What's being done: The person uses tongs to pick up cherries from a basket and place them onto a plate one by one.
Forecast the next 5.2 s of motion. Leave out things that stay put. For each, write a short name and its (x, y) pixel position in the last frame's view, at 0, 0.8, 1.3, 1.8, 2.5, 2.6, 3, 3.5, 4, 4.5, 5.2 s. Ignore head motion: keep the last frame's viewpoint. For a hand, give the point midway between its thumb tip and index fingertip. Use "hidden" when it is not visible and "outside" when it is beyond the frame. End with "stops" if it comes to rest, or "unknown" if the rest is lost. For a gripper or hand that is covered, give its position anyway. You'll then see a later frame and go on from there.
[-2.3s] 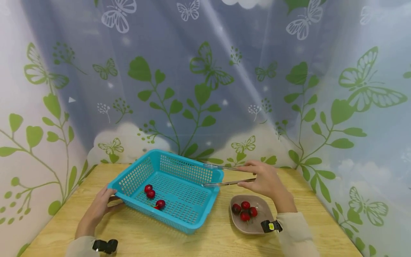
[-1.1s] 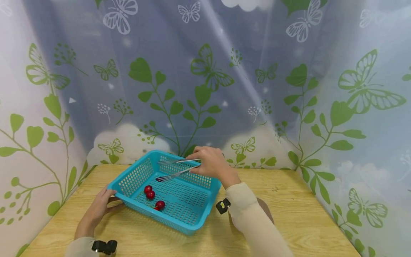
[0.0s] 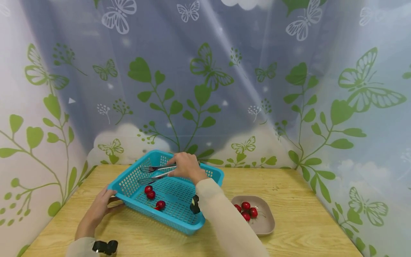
metal tongs: (161, 171) (163, 181) (163, 181) (165, 176) (178, 174) (181, 174) (191, 174) (206, 179) (223, 185) (237, 187) (258, 190)
red cherry: (148, 189) (151, 188) (150, 188) (149, 182) (160, 180) (163, 180) (171, 179) (186, 183) (201, 187) (214, 189) (233, 190)
right hand: (169, 169) (171, 177) (171, 177) (174, 171) (188, 170) (191, 170) (200, 172) (215, 176) (229, 181) (244, 185) (263, 188)

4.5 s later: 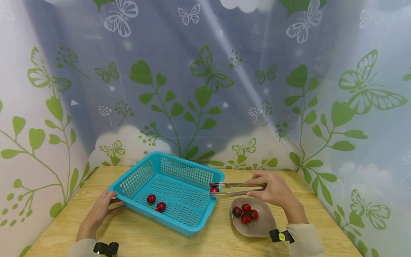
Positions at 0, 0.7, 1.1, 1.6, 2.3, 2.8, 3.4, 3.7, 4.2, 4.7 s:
metal tongs: (238, 188) (258, 192) (264, 195) (271, 198) (277, 202) (280, 203) (277, 194) (268, 187) (225, 175) (192, 169)
red cherry: (215, 191) (234, 191) (239, 193) (248, 197) (256, 200) (258, 200) (257, 209) stops
right hand: (244, 186) (264, 189) (268, 192) (275, 195) (281, 200) (284, 201) (280, 193) (270, 186) (232, 174) (202, 167)

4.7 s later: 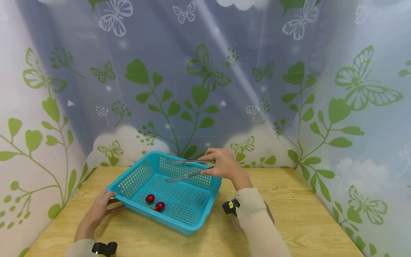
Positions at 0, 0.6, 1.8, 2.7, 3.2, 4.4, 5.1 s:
metal tongs: (191, 168) (168, 173) (166, 186) (165, 184) (164, 175) (187, 169) (215, 175)
red cherry: (150, 198) (150, 198) (151, 196) (150, 193) (147, 182) (163, 175) (189, 178)
right hand: (200, 166) (179, 168) (177, 179) (176, 179) (176, 170) (198, 166) (224, 173)

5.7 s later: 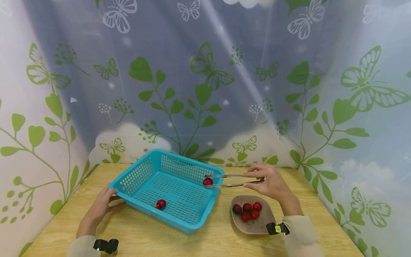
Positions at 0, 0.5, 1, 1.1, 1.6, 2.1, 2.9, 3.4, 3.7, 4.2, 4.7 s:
metal tongs: (234, 181) (248, 185) (258, 190) (259, 191) (267, 196) (265, 200) (268, 191) (264, 185) (252, 184) (217, 179) (187, 175)
red cherry: (208, 182) (221, 186) (231, 192) (233, 193) (243, 198) (243, 204) stops
right hand: (242, 179) (255, 184) (264, 187) (265, 188) (272, 192) (271, 196) (272, 188) (269, 184) (257, 182) (225, 175) (198, 170)

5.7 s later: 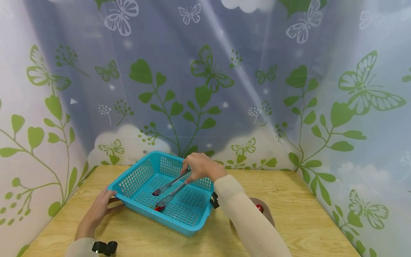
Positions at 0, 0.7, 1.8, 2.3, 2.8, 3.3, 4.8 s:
metal tongs: (173, 188) (171, 192) (181, 179) (197, 176) (212, 180) (222, 185) (255, 194)
red cherry: (161, 206) (159, 204) (159, 188) (172, 184) (186, 186) (194, 189) (226, 196)
right hand: (185, 178) (182, 181) (193, 172) (208, 173) (221, 176) (229, 181) (262, 191)

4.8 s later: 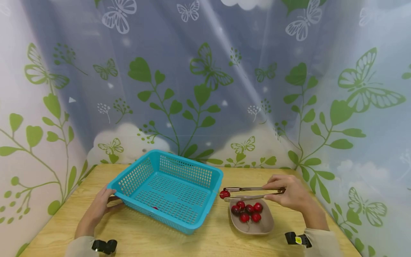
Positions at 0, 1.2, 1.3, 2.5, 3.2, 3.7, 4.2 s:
metal tongs: (254, 193) (262, 205) (262, 206) (260, 195) (243, 186) (228, 177) (213, 174)
red cherry: (225, 194) (238, 209) (238, 210) (240, 224) stops
right hand: (261, 189) (269, 200) (269, 201) (266, 192) (248, 183) (234, 175) (219, 172)

